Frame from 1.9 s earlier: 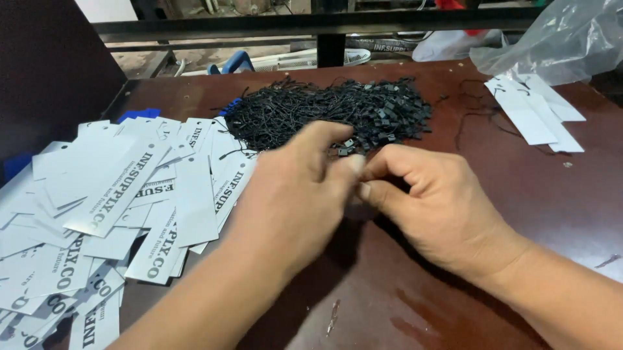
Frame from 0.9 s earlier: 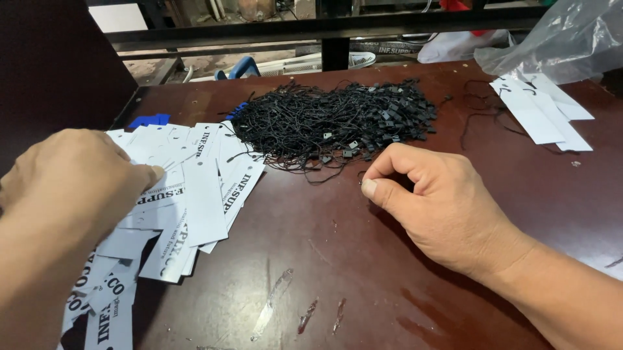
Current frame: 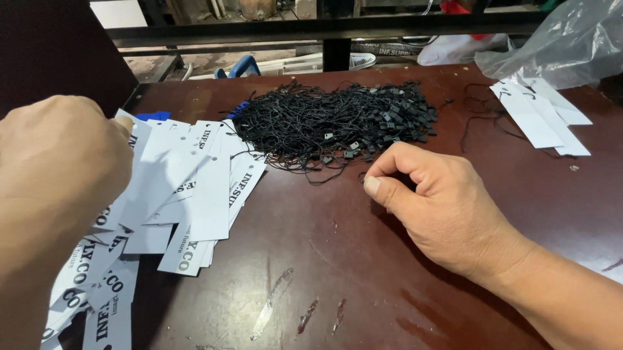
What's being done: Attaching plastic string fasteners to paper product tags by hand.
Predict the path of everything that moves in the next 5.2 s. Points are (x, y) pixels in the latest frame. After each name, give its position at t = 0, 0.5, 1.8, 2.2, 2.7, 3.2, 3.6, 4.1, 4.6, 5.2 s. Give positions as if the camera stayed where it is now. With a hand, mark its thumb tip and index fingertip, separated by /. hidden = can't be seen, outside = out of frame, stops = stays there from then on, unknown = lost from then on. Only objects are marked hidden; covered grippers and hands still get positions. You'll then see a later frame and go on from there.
white paper product tag: (122, 173) (286, 153) (315, 129) (318, 137) (319, 144) (354, 168) (373, 199) (378, 207) (397, 226) (414, 226)
black string fastener: (362, 179) (370, 173) hidden (351, 273) (360, 256) (407, 197) (393, 197) (393, 170) (392, 164) (391, 165)
left hand: (122, 123)/(101, 158) (256, 128)/(285, 92) (286, 103)/(287, 96) (289, 101)/(295, 97) (286, 109)/(293, 93) (355, 121)/(346, 116) (381, 151)/(387, 148) (384, 154)/(389, 152) (376, 157)/(372, 167) (374, 162)/(372, 175)
right hand: (371, 181)/(374, 196) (379, 161)/(382, 176) (338, 208)/(349, 228) (335, 215)/(341, 236) (318, 270)/(315, 280) (399, 126)/(405, 145) (388, 146)/(386, 154) (387, 153)/(385, 169) (381, 168)/(379, 186) (389, 166)/(379, 182)

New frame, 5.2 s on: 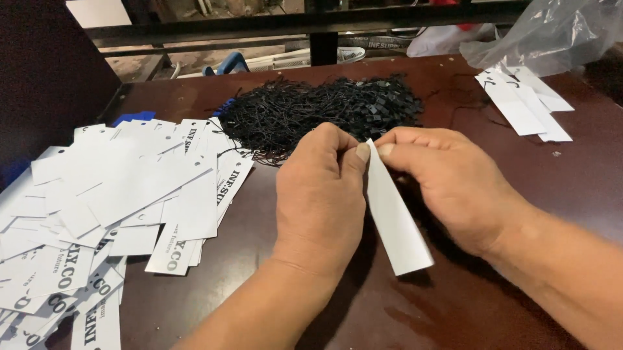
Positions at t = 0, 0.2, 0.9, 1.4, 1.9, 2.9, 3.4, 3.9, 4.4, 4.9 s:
white paper product tag: (394, 209) (406, 199) (520, 119) (511, 104) stops
black string fastener: (371, 151) (369, 152) (502, 97) (492, 96) stops
black string fastener: hidden hidden hidden hidden hidden (393, 142) (404, 137) (414, 149) (421, 148) (441, 144)
left hand: (358, 150)/(356, 163) (353, 147)/(349, 163) (461, 203)/(447, 202) (257, 145)/(252, 148) (233, 158)/(228, 159) (228, 158)/(232, 151) (253, 159)/(241, 143) (360, 133)/(359, 138) (379, 134)/(369, 88) (313, 152)/(323, 164)
right hand: (373, 155)/(364, 171) (384, 178)/(365, 169) (529, 99)/(533, 83) (529, 84)/(524, 66) (378, 158)/(367, 149) (400, 131)/(404, 141) (414, 120)/(412, 129) (428, 117)/(424, 120) (430, 115)/(424, 117) (449, 109)/(444, 119)

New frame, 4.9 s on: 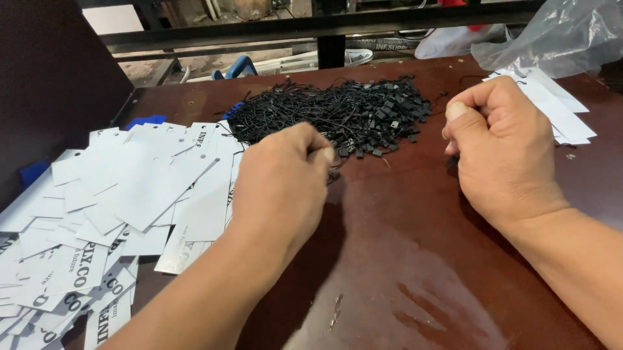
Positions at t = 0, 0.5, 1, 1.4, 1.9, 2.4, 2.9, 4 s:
white paper product tag: (167, 190) (167, 190) (167, 190) (169, 188) (234, 161) (375, 198) (366, 208) (357, 227)
black string fastener: (451, 146) (354, 174) (365, 193) (374, 183) (372, 167) (381, 168) (375, 167) (370, 169)
left hand: (322, 154)/(332, 165) (348, 172)/(350, 146) (362, 183)/(372, 146) (192, 168)/(163, 166) (212, 128)/(230, 128) (365, 178)/(386, 157) (362, 171)/(378, 165) (360, 169)/(361, 186)
right hand: (460, 111)/(455, 120) (357, 187)/(357, 165) (360, 196)/(372, 199) (379, 170)/(381, 183) (379, 166)/(379, 174) (382, 157)/(382, 175) (380, 162)/(382, 181) (369, 171)/(372, 192)

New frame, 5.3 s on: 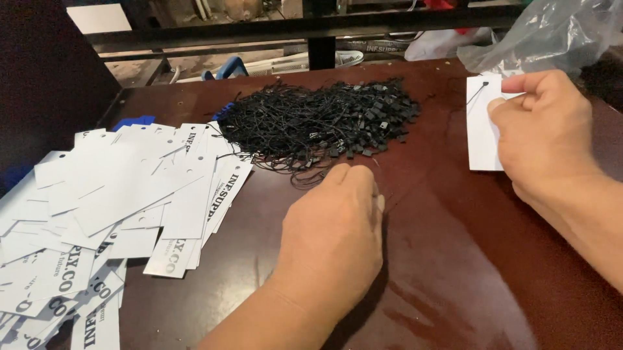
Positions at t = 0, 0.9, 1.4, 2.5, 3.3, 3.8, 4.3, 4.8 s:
white paper product tag: (487, 123) (506, 106) stops
white paper product tag: (139, 194) (139, 194) (139, 194) (139, 194) (139, 194) (139, 195) (169, 200) (307, 180)
black string fastener: (472, 100) (491, 97) stops
black string fastener: hidden hidden (378, 146) (312, 157) (362, 177) stops
left hand: (375, 200)/(362, 209) (324, 167)/(330, 169) (343, 146)/(346, 151) (304, 139)/(307, 143) (357, 166)/(364, 124) (191, 171)/(167, 171) (179, 174)/(169, 161) (324, 144)/(323, 145)
right hand: (498, 106)/(505, 89) (404, 135)/(394, 132) (376, 146)/(386, 157) (403, 129)/(393, 106) (363, 177)/(360, 175) (378, 149)/(378, 164) (380, 153)/(379, 169) (377, 156)/(379, 171)

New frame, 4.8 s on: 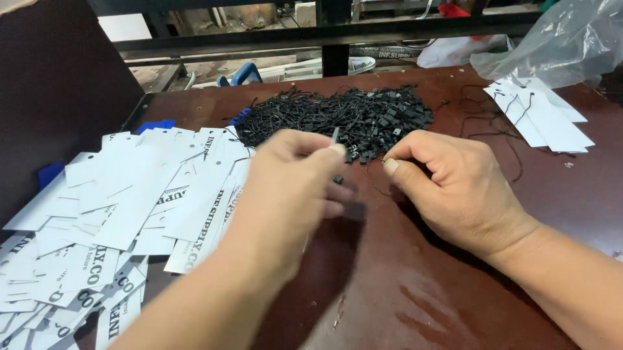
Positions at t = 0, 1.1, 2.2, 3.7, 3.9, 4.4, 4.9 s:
white paper product tag: (323, 185) (387, 210) (402, 226) (543, 120) stops
black string fastener: (373, 180) (391, 168) (392, 168) (530, 111) stops
left hand: (340, 150)/(339, 151) (382, 168)/(395, 170) (384, 167)/(382, 181) (403, 193)/(400, 207) (392, 187)/(394, 196) (372, 176)/(379, 178) (403, 158)/(413, 155)
right hand: (391, 163)/(393, 178) (387, 166)/(397, 180) (391, 170)/(392, 190) (594, 81)/(597, 60) (465, 114)/(454, 109) (423, 138)/(431, 150) (429, 139)/(434, 137)

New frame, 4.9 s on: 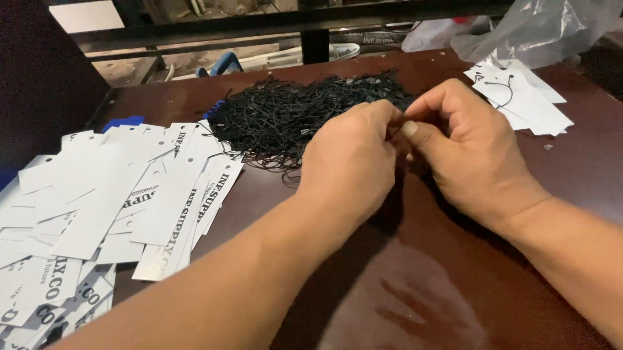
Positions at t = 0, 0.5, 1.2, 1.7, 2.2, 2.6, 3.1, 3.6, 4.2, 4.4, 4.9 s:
white paper product tag: (167, 199) (167, 199) (167, 199) (167, 199) (167, 199) (170, 202) (181, 147) (368, 204) (385, 217) (388, 214) (399, 214)
black string fastener: (402, 126) (480, 98) (464, 122) (366, 159) (367, 160) (378, 143) (382, 148) (379, 175) (367, 161) stops
left hand: (380, 146)/(391, 143) (398, 98)/(402, 102) (383, 81)/(376, 85) (365, 143)/(355, 160) (358, 143)/(364, 141) (204, 161)/(162, 165) (160, 119)/(162, 121) (357, 155)/(370, 158) (354, 156)/(358, 171) (359, 161)/(359, 176) (363, 163)/(356, 181)
right hand: (406, 125)/(410, 123) (491, 83)/(497, 73) (491, 121)/(474, 111) (364, 182)/(364, 140) (369, 166)/(374, 177) (382, 143)/(382, 149) (386, 137)/(384, 152) (379, 151)/(376, 161) (364, 159)/(364, 175) (368, 158)/(367, 175) (383, 183)/(366, 183)

